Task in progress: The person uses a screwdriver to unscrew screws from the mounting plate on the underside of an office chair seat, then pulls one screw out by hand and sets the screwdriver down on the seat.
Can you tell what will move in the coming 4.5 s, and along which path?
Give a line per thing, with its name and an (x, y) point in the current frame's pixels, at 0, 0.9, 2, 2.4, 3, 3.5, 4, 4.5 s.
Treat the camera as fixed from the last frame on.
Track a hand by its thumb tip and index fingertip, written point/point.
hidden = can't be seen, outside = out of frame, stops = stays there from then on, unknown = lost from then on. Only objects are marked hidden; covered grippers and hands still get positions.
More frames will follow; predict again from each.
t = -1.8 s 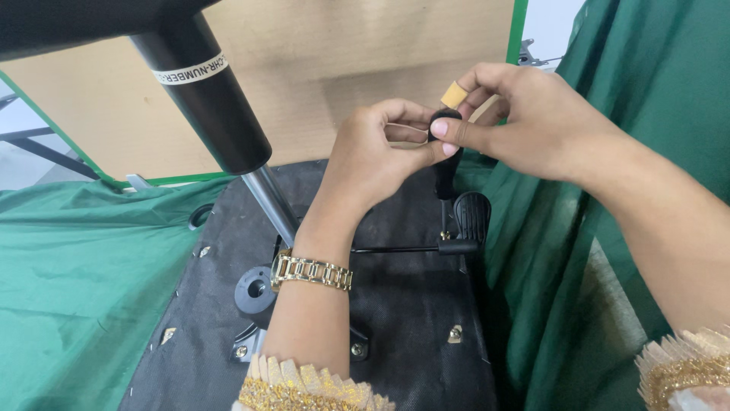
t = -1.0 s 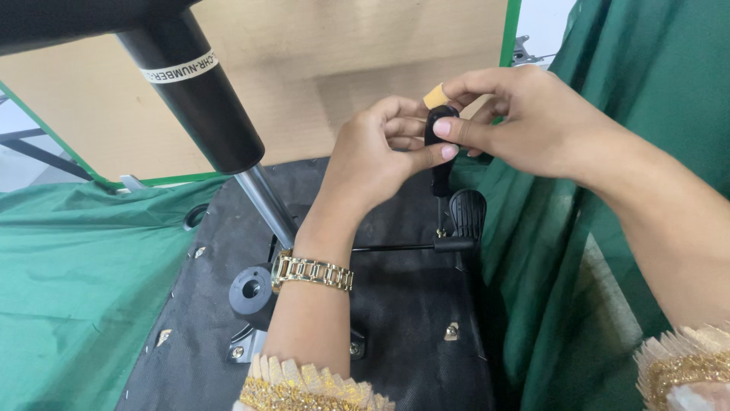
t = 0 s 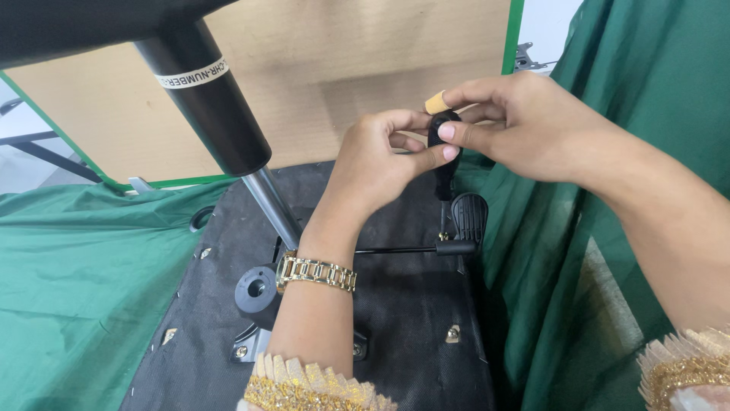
left hand: (455, 155)/(437, 123) (460, 157)/(439, 141) (468, 157)/(444, 138) (462, 157)/(446, 139) (461, 155)/(442, 124) (460, 154)/(445, 128) (462, 161)/(448, 136) (464, 160)/(449, 133)
right hand: (439, 133)/(440, 99) (446, 143)/(451, 109) (448, 142)/(464, 107) (448, 142)/(449, 98) (450, 135)/(445, 99) (446, 139)/(439, 101) (444, 149)/(445, 109) (441, 145)/(443, 110)

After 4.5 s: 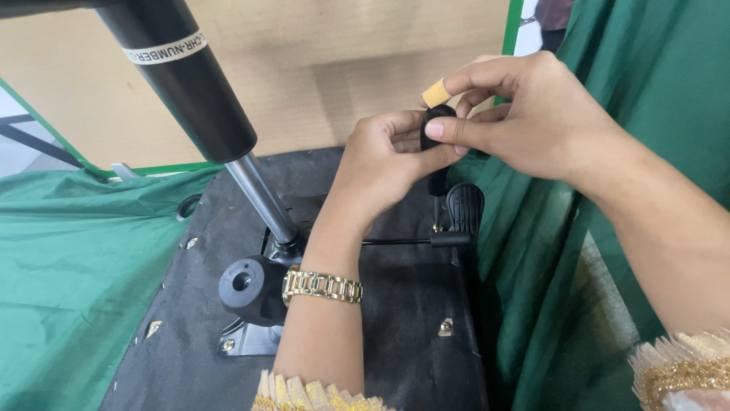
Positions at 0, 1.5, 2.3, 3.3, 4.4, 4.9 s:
black-handled screwdriver: (438, 172) (433, 180) (435, 189) (441, 182) (437, 169) (430, 158)
left hand: (462, 150)/(446, 122) (448, 154)/(423, 126) (458, 161)/(427, 124) (461, 158)/(423, 126) (451, 153)/(441, 123) (430, 138)/(426, 129)
right hand: (438, 134)/(440, 97) (443, 138)/(434, 106) (434, 146)/(435, 118) (444, 137)/(440, 103) (447, 121)/(450, 84) (442, 113)/(413, 99)

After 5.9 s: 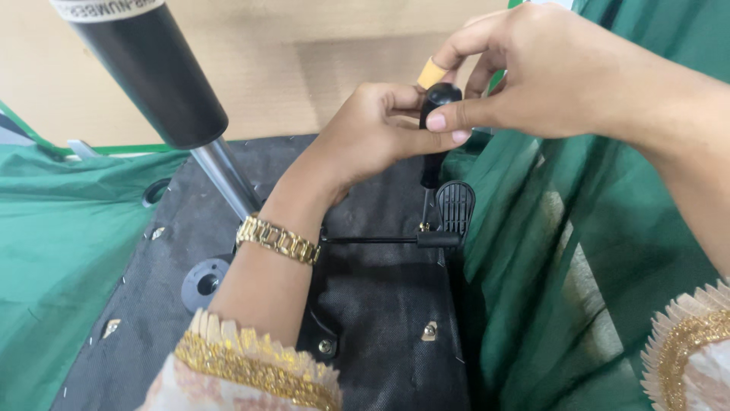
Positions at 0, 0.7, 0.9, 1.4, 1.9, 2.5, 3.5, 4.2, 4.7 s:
left hand: (459, 140)/(455, 124) (447, 134)/(439, 120) (447, 136)/(443, 121) (450, 141)/(442, 132) (454, 140)/(432, 140) (451, 141)/(442, 124) (453, 136)/(441, 124) (456, 138)/(451, 125) (455, 136)/(441, 133)
right hand: (444, 122)/(442, 82) (455, 116)/(426, 91) (469, 107)/(421, 83) (467, 109)/(425, 83) (435, 113)/(418, 82) (456, 124)/(441, 90) (437, 114)/(428, 77) (435, 124)/(446, 70) (435, 119)/(434, 80)

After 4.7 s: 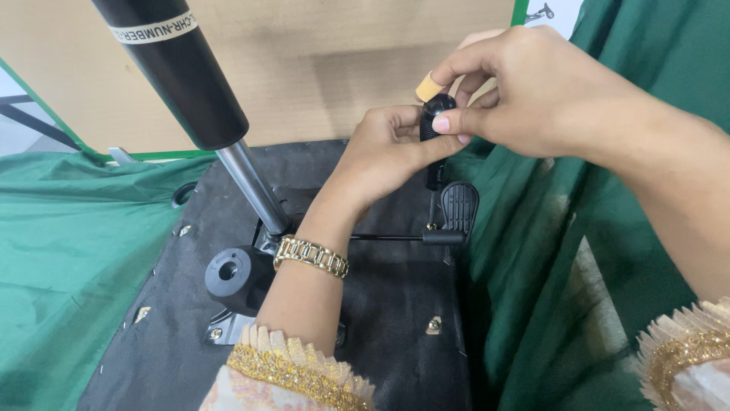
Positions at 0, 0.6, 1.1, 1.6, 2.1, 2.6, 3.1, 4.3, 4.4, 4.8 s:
left hand: (467, 140)/(453, 137) (467, 136)/(461, 121) (465, 141)/(453, 124) (462, 142)/(450, 121) (464, 140)/(457, 122) (464, 139)/(454, 115) (467, 141)/(454, 123) (456, 135)/(439, 104) (458, 137)/(439, 119) (454, 138)/(438, 120)
right hand: (448, 124)/(447, 86) (452, 122)/(454, 87) (444, 128)/(450, 87) (451, 127)/(456, 83) (447, 127)/(448, 90) (452, 124)/(460, 86) (454, 128)/(456, 92) (449, 117)/(430, 85) (453, 117)/(445, 82) (440, 116)/(427, 82)

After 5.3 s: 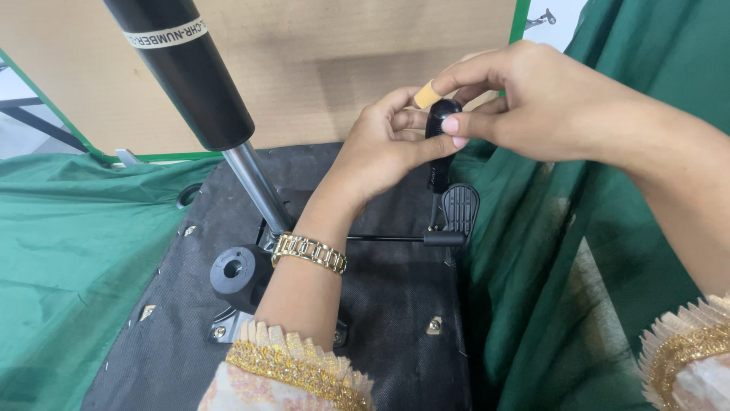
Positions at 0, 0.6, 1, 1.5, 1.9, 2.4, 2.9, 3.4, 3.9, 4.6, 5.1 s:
left hand: (458, 142)/(443, 100) (458, 145)/(439, 121) (462, 147)/(447, 125) (464, 146)/(450, 127) (463, 147)/(457, 131) (465, 147)/(454, 130) (462, 149)/(445, 122) (453, 143)/(435, 96) (456, 144)/(433, 101) (451, 147)/(431, 99) (462, 156)/(454, 133)
right hand: (445, 128)/(435, 91) (449, 116)/(431, 93) (451, 125)/(453, 91) (448, 125)/(445, 93) (448, 132)/(453, 96) (451, 127)/(460, 86) (450, 124)/(449, 93) (458, 127)/(444, 97) (462, 140)/(436, 112) (457, 137)/(439, 99) (446, 145)/(453, 97)

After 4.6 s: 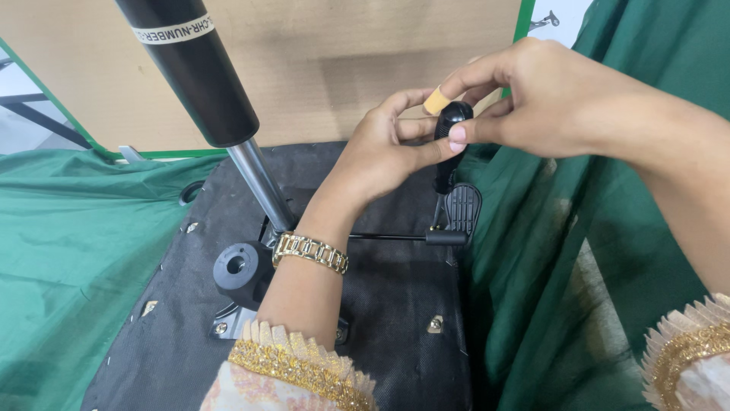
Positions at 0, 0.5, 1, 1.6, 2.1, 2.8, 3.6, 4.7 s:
black-handled screwdriver: (447, 167) (449, 175) (446, 168) (444, 174) (440, 177) (438, 175) (444, 159) (432, 162)
left hand: (455, 145)/(435, 98) (466, 154)/(458, 132) (459, 146)/(443, 112) (463, 155)/(446, 123) (466, 155)/(452, 134) (452, 156)/(438, 132) (449, 142)/(439, 121) (452, 141)/(447, 117)
right hand: (460, 135)/(442, 97) (449, 144)/(456, 95) (455, 139)/(453, 96) (468, 129)/(451, 102) (447, 142)/(440, 103) (449, 140)/(438, 108) (456, 113)/(451, 83) (446, 120)/(429, 92)

